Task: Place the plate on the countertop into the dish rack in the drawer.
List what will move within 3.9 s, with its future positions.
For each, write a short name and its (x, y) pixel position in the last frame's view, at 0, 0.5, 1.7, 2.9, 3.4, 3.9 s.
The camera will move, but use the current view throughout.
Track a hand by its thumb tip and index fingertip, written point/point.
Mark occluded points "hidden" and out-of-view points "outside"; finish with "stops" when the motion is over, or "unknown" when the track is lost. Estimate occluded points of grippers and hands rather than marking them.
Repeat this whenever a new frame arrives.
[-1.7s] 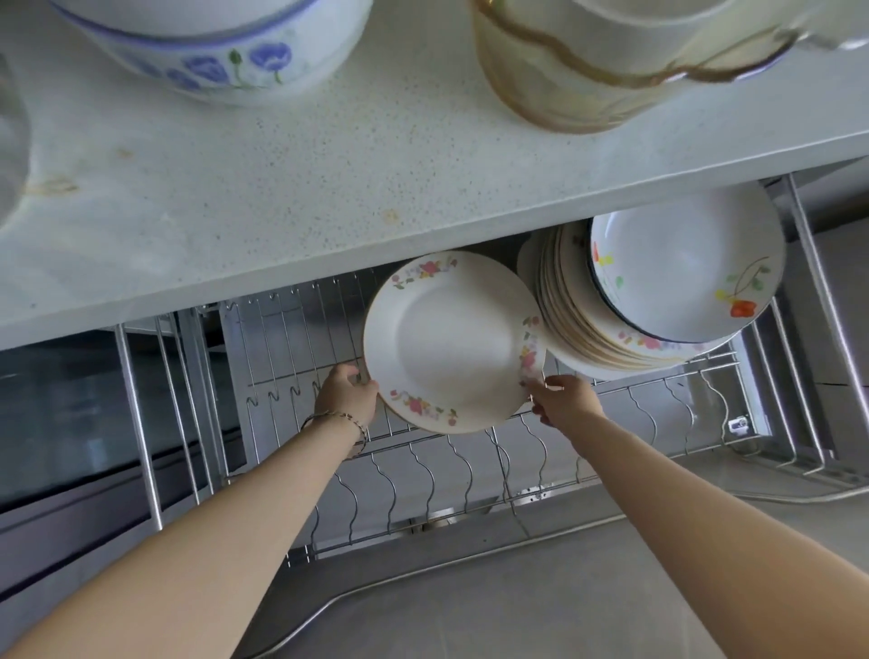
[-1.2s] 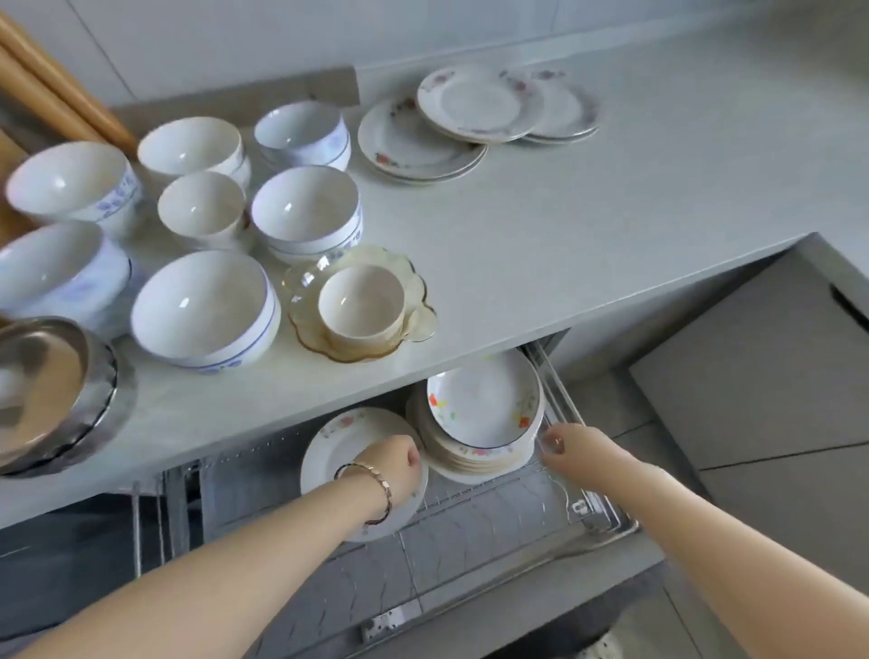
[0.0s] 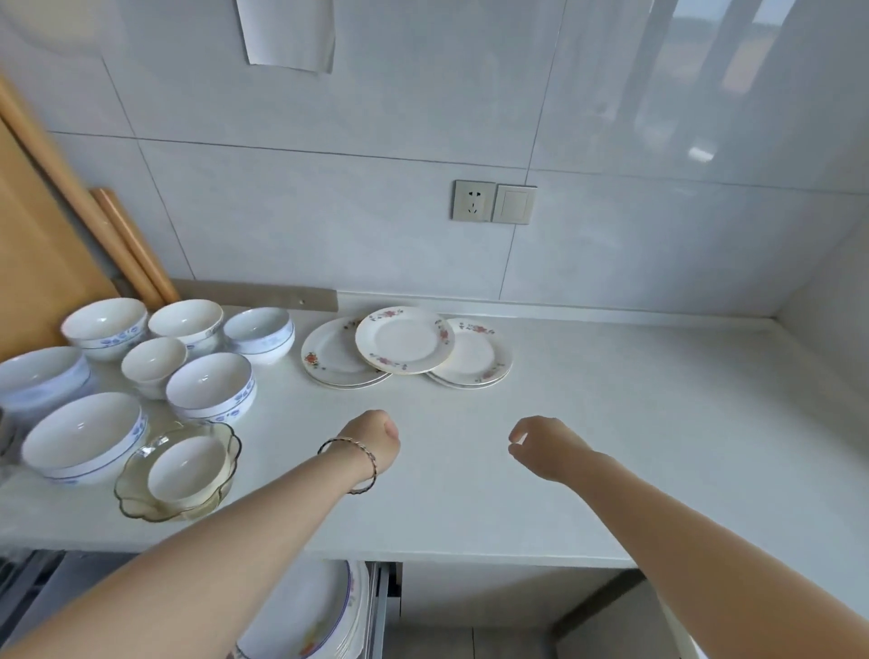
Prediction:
pink floral plate: (405, 338) (406, 342) (314, 467) outside (156, 638) (174, 626)
left hand: (383, 434)/(397, 435) (374, 352)/(362, 354) (249, 524)/(246, 509) outside (89, 644)/(95, 637) (87, 651)/(115, 613)
right hand: (514, 443)/(508, 439) (460, 349)/(464, 350) (378, 440)/(371, 451) outside outside outside

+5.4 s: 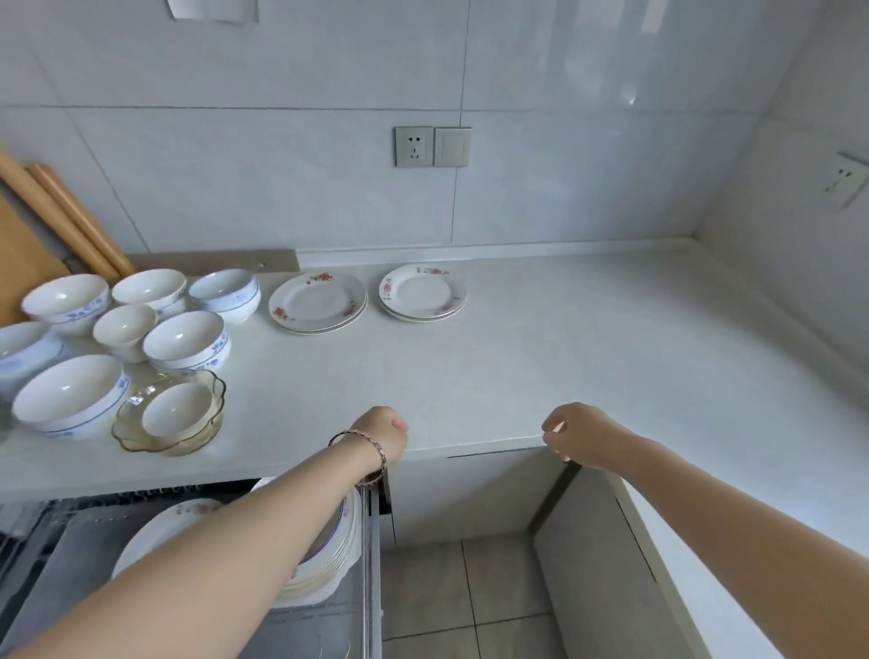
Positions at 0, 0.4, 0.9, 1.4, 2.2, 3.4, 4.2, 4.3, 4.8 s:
stack of pink floral plates: (422, 292) (422, 292) (422, 292) (425, 293) (338, 397) (91, 585) (159, 558) stops
left hand: (395, 435)/(410, 433) (381, 358)/(392, 359) (409, 324)/(400, 321) (404, 316)/(396, 317) (299, 444)/(290, 439) (24, 635)/(33, 619) (108, 583)/(117, 576) (108, 581)/(119, 575) (130, 570)/(122, 563)
right hand: (547, 432)/(541, 431) (531, 348)/(525, 353) (488, 292)/(486, 292) (457, 286)/(456, 289) (390, 380)/(382, 382) (169, 582)/(169, 571) (202, 593)/(216, 580) (201, 595)/(214, 583) (205, 594)/(234, 577)

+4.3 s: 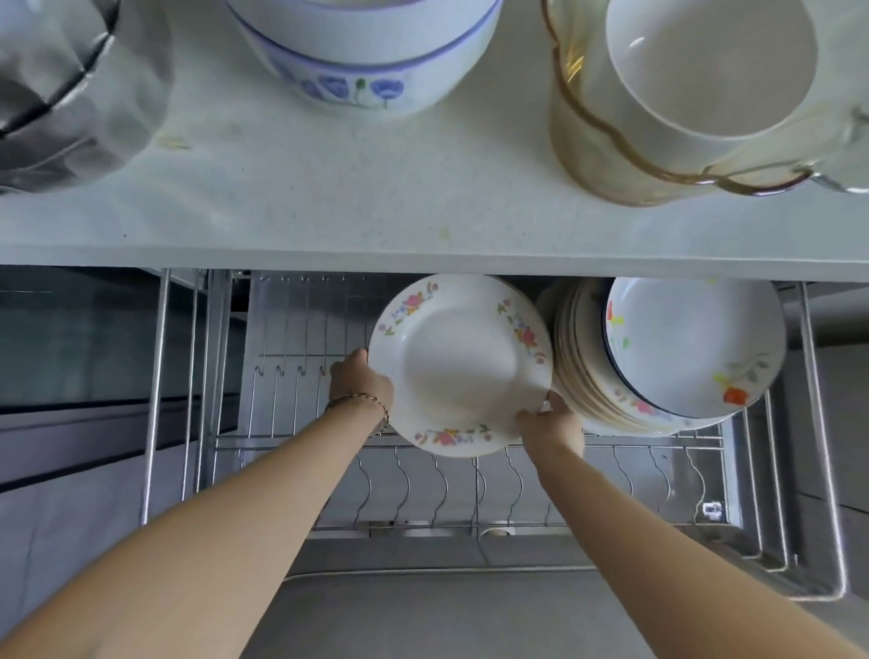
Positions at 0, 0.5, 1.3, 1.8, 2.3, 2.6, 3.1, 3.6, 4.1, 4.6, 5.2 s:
stack of orange floral plates: outside outside outside outside outside outside outside outside hidden hidden (518, 604)
left hand: (372, 376)/(372, 364) (405, 368)/(371, 349) outside unknown
right hand: (525, 419)/(524, 399) (525, 415)/(540, 390) outside unknown

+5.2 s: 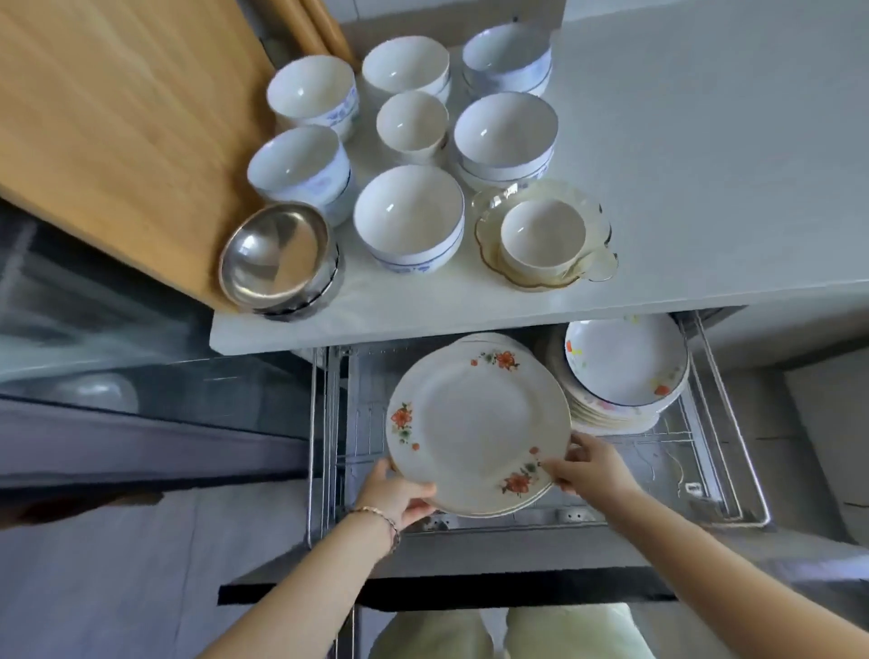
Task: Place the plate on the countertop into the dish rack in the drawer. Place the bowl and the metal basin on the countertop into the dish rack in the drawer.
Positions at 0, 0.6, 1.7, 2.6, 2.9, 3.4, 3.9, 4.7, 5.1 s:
stack of orange floral plates: (478, 428) (486, 400) (487, 388) stops
amber glass dish with small white bowl: (543, 236) (543, 236) (543, 236) (541, 267) (465, 385) (384, 381) stops
left hand: (436, 495)/(418, 460) (445, 437)/(433, 415) (437, 416)/(428, 407) (375, 415)/(381, 404) (325, 415)/(319, 397) (307, 412)/(314, 392) (306, 417)/(316, 402) (304, 418)/(307, 401) (226, 277)/(238, 282)
right hand: (547, 472)/(545, 452) (524, 445)/(530, 436) (533, 413)/(547, 403) (553, 318)/(551, 289) (506, 427)/(489, 384) (404, 410)/(412, 390) (402, 380)/(405, 379) (404, 398)/(401, 396) (318, 246)/(348, 251)

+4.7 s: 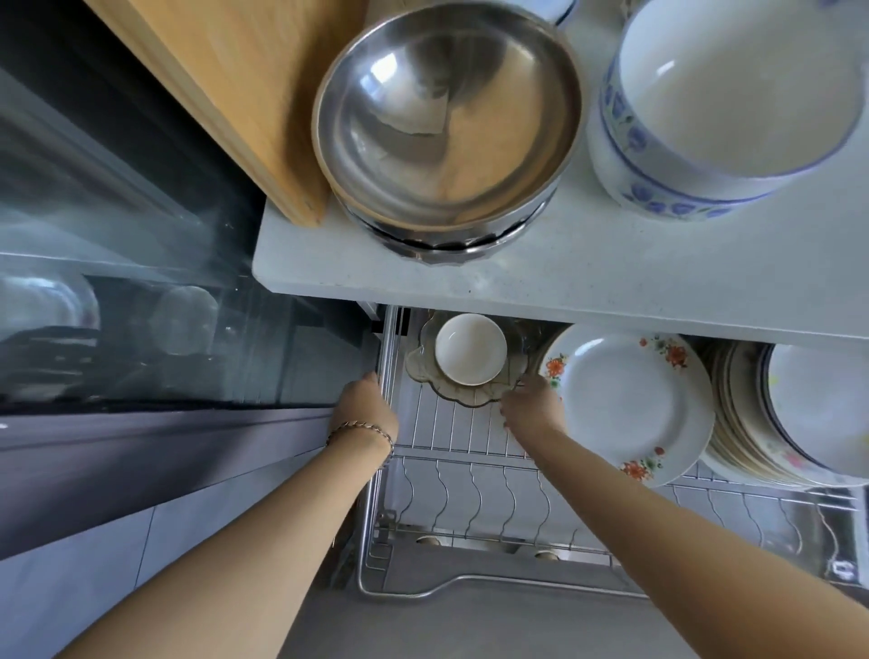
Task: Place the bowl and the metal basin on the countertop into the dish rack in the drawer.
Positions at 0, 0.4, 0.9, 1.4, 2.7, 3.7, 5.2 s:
stack of steel basins: (448, 125) (447, 136) (484, 306) (516, 549) (536, 507) stops
stack of blue-rimmed tulip bowls: (726, 102) (726, 102) (726, 102) (726, 102) (726, 102) outside outside
left hand: (369, 402)/(370, 372) (340, 139)/(358, 159) (405, 236)/(393, 172) (475, 493)/(488, 460) (643, 153)/(564, 134) (781, 550)/(795, 473) (833, 550)/(795, 500)
right hand: (517, 396)/(505, 390) (571, 110)/(577, 144) (612, 341)/(575, 296) (580, 550)/(569, 485) (863, 108)/(834, 128) outside outside

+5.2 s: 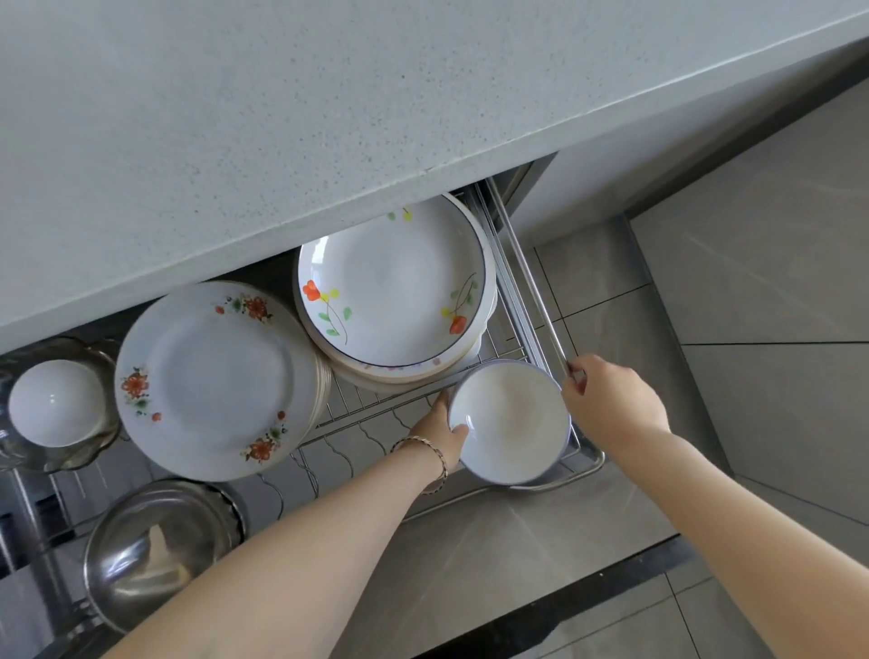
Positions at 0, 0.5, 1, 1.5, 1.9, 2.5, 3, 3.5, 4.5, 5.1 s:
stack of steel basins: (160, 554) (160, 554) (160, 554) (160, 554) (160, 554) (148, 537) (138, 523) (150, 505) (151, 495) (133, 500)
stack of pale blue bowls: outside outside outside outside outside (81, 629) (162, 615) (136, 611) (168, 573) (160, 576)
left hand: (467, 425)/(452, 386) (241, 384)/(275, 375) outside outside outside outside/(4, 598) (77, 586)/(89, 555) (88, 576)/(124, 559) (76, 573)/(108, 518) (92, 586)/(92, 528)
right hand: (574, 375)/(568, 370) (377, 307)/(367, 282) outside outside outside (115, 627)/(122, 541) (201, 584)/(191, 519) (169, 562)/(158, 503) (191, 525)/(193, 476) (189, 530)/(199, 481)

